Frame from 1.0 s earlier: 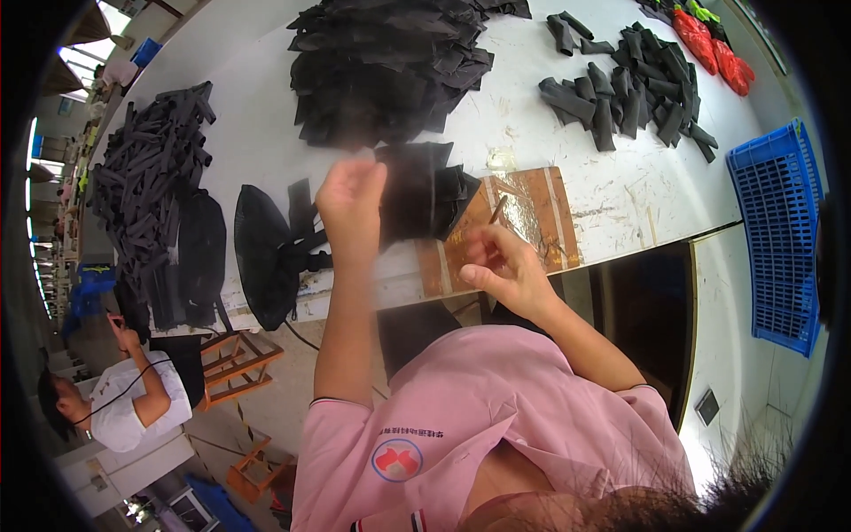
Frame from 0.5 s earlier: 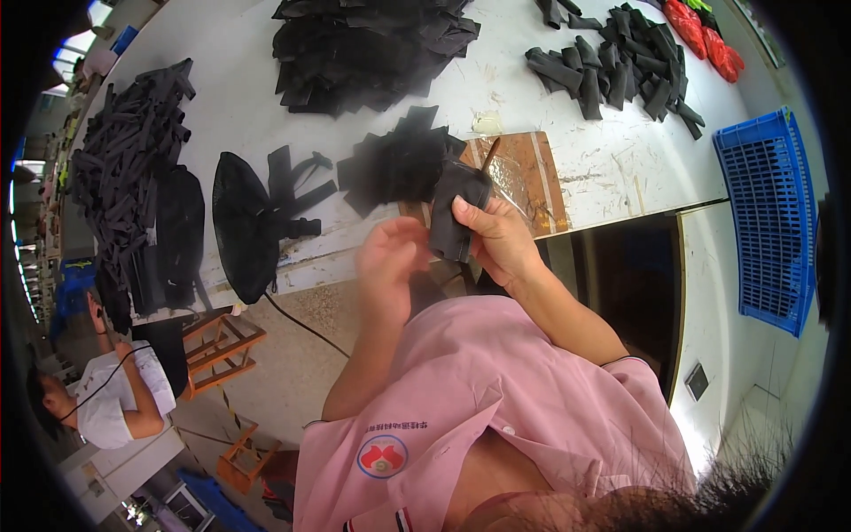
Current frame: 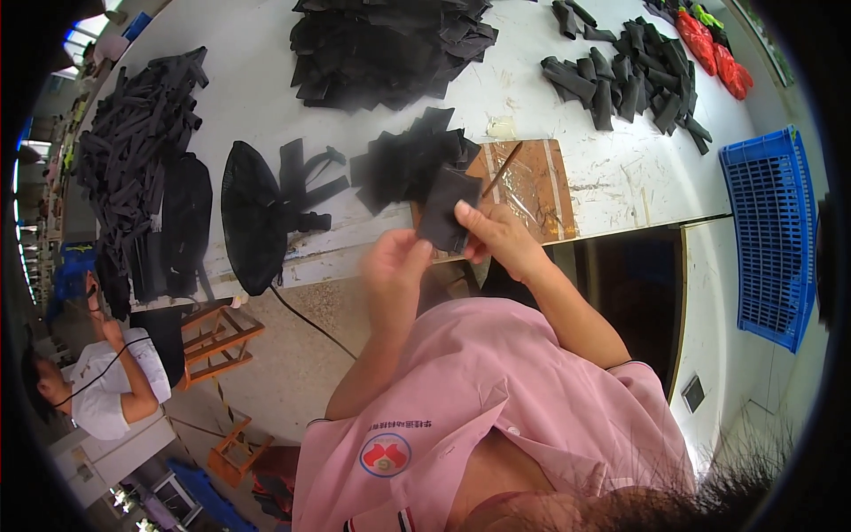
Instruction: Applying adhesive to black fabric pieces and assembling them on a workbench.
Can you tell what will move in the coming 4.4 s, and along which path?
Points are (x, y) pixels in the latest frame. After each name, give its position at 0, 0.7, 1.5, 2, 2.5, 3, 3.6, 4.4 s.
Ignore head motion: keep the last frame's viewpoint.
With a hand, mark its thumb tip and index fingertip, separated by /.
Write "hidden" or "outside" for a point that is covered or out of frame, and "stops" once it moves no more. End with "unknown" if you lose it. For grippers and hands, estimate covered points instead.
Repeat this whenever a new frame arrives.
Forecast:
black fabric sleeve piece: (448, 209) (438, 224) (462, 231) (499, 225) (491, 176) (501, 172) (493, 168) (506, 174)
left hand: (426, 242)/(424, 239) (432, 240)/(422, 227) (456, 240)/(452, 213) (481, 214)/(484, 195) (477, 173)/(482, 152) (484, 158)/(489, 153) (503, 170)/(499, 149) (496, 162)/(502, 149)
right hand: (465, 207)/(460, 215) (451, 233)/(451, 230) (481, 224)/(480, 231) (507, 207)/(509, 218) (500, 163)/(500, 185) (484, 203)/(509, 164) (494, 187)/(514, 186) (495, 190)/(509, 190)

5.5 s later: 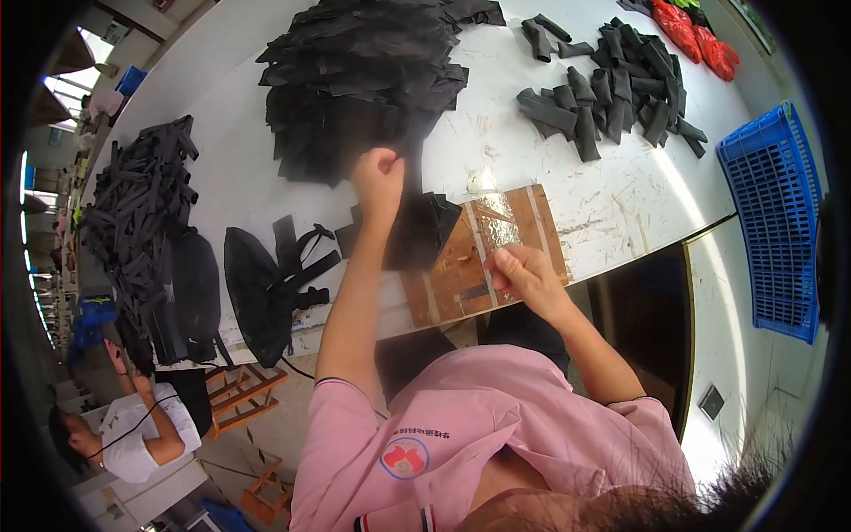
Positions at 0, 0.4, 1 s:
black fabric sleeve piece: (410, 197) (419, 250) (489, 358)
left hand: (400, 162)/(393, 159) (383, 248)/(369, 224) (440, 326)/(459, 317)
right hand: (502, 249)/(494, 271) (471, 321)/(482, 307) (484, 341)/(488, 341)

